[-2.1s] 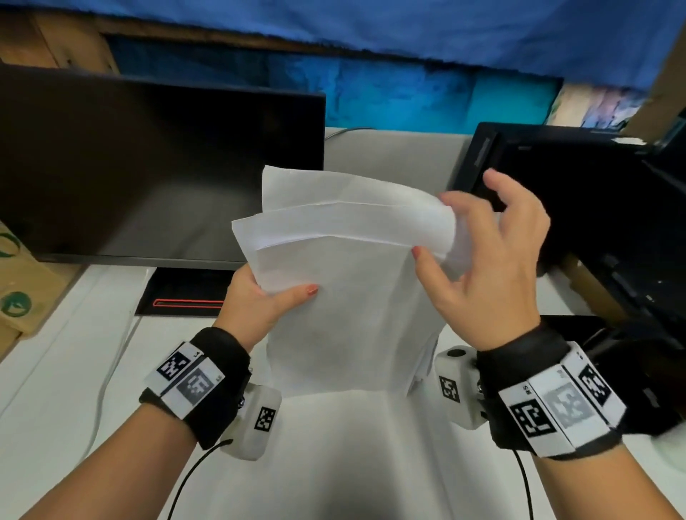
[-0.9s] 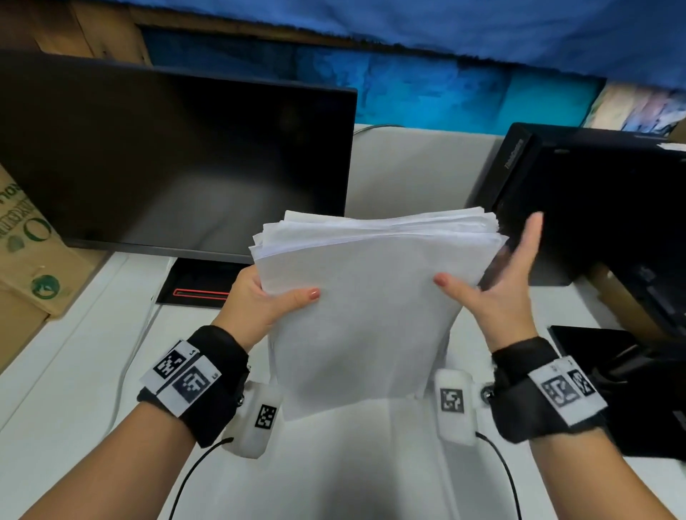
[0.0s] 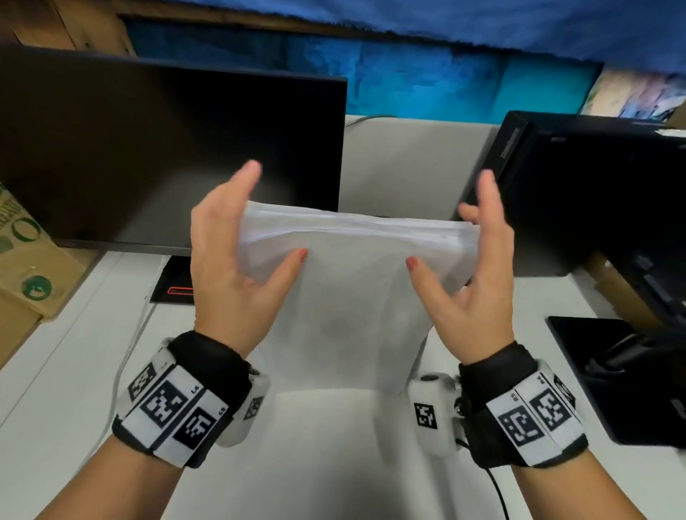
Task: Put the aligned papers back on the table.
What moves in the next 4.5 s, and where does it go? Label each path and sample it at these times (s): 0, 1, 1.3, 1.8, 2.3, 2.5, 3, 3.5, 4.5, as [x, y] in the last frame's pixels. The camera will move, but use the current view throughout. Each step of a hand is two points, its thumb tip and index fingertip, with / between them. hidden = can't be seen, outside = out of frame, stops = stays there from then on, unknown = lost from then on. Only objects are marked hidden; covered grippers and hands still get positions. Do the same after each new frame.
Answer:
stack of white papers: [352, 295] [341, 306] [347, 296] [349, 302] [347, 303] [349, 306] [347, 302] [348, 303] [350, 313]
left hand: [302, 247]/[261, 173] [273, 271]/[238, 196] [287, 274]/[271, 229] [315, 297]/[267, 227] [305, 289]/[234, 217] [296, 256]/[273, 199] [269, 250]/[276, 228] [291, 274]/[250, 214] [279, 263]/[289, 230]
right hand: [415, 258]/[481, 183] [403, 285]/[409, 244] [416, 275]/[426, 234] [403, 293]/[428, 239] [409, 285]/[462, 228] [412, 265]/[457, 194] [415, 276]/[485, 200] [419, 275]/[446, 234] [440, 282]/[455, 234]

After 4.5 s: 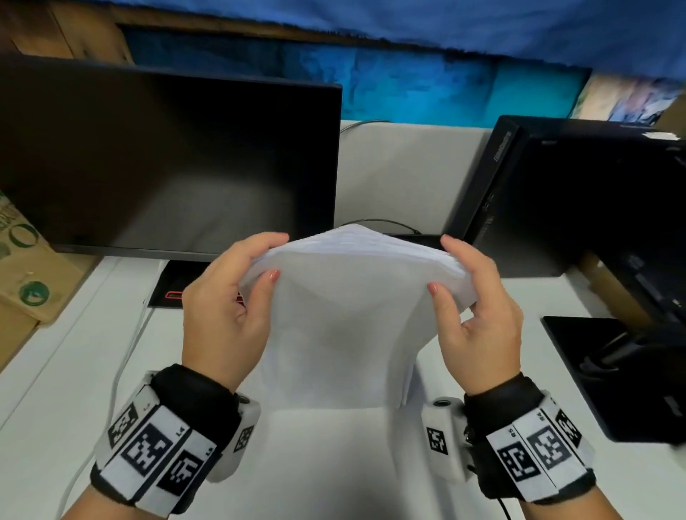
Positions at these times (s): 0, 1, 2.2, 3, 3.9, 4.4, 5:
stack of white papers: [347, 313] [345, 317] [348, 305] [348, 320] [338, 352] [334, 340] [336, 341]
left hand: [277, 265]/[287, 232] [305, 308]/[293, 275] [300, 309]/[295, 288] [247, 313]/[245, 285] [241, 341]/[208, 298] [213, 301]/[219, 287] [224, 292]/[221, 293]
right hand: [435, 282]/[448, 235] [461, 240]/[446, 241] [402, 305]/[438, 267] [448, 323]/[446, 301] [438, 341]/[478, 299] [472, 300]/[465, 288] [454, 297]/[454, 307]

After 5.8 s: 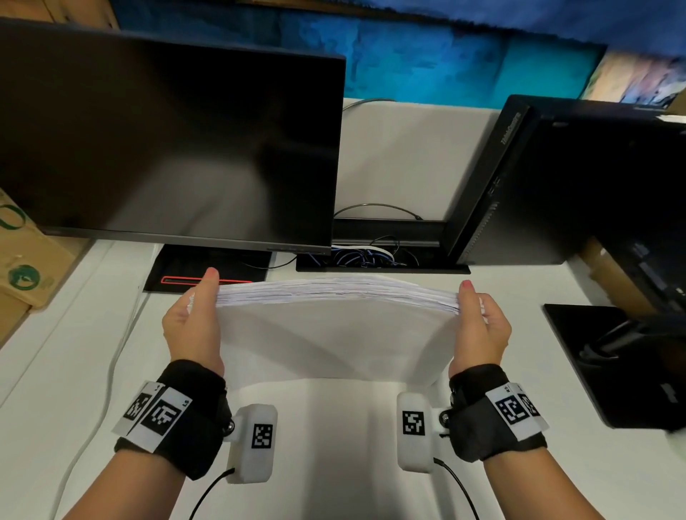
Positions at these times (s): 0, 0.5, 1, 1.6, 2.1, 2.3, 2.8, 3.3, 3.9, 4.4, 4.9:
stack of white papers: [337, 327] [336, 329] [336, 331] [338, 330] [339, 318] [340, 331] [340, 312] [337, 321] [375, 250] [358, 297] [357, 303]
left hand: [214, 268]/[225, 292] [214, 269]/[226, 281] [220, 272]/[225, 283] [227, 276]/[230, 277] [247, 321]/[243, 297] [256, 340]/[247, 310] [254, 326]/[249, 307] [254, 329]/[249, 306] [251, 326]/[255, 289] [298, 295]/[292, 270] [299, 309]/[294, 291]
right hand: [468, 281]/[457, 307] [460, 281]/[456, 293] [442, 290]/[467, 280] [459, 294]/[456, 292] [426, 320]/[431, 301] [423, 332]/[430, 316] [420, 336]/[424, 321] [424, 314]/[458, 289] [430, 294]/[421, 264] [399, 318]/[404, 298] [398, 327]/[405, 308]

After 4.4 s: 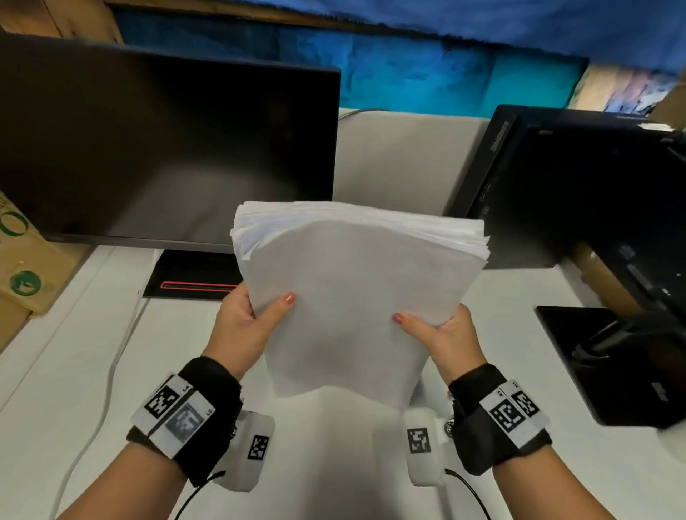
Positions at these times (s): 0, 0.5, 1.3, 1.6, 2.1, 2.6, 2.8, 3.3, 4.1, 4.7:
stack of white papers: [354, 298] [353, 304] [353, 302] [352, 299] [355, 311] [359, 294] [360, 303] [361, 306] [360, 309] [360, 312]
left hand: [296, 296]/[290, 272] [297, 310]/[292, 293] [271, 257]/[292, 212] [262, 242]/[272, 188] [295, 282]/[304, 265] [297, 293]/[312, 273] [304, 306]/[307, 281] [268, 237]/[292, 232] [274, 256]/[297, 218] [276, 255]/[275, 197]
right hand: [394, 319]/[399, 299] [393, 327]/[400, 308] [434, 280]/[434, 229] [433, 264]/[465, 209] [410, 301]/[411, 277] [414, 299]/[419, 278] [406, 305]/[415, 288] [471, 251]/[441, 244] [459, 274]/[474, 234] [470, 275]/[486, 250]

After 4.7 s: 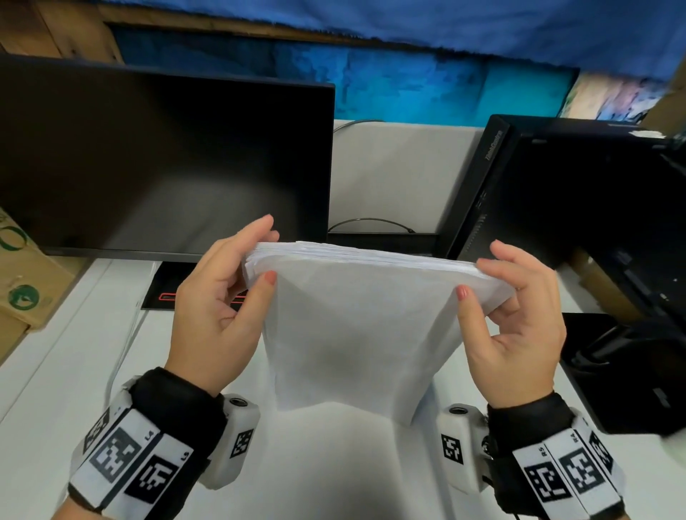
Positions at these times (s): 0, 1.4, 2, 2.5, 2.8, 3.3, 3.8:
stack of white papers: [356, 325] [357, 309] [352, 324] [351, 386] [341, 404] [337, 393] [338, 394]
left hand: [272, 270]/[271, 212] [295, 298]/[303, 281] [286, 331]/[284, 313] [291, 368]/[290, 372] [290, 386]/[294, 391] [283, 373]/[279, 379] [288, 375]/[281, 374]
right hand: [466, 287]/[481, 261] [419, 311]/[424, 290] [399, 346]/[407, 355] [403, 382]/[411, 358] [388, 387]/[399, 365] [377, 378]/[396, 360] [378, 379]/[400, 352]

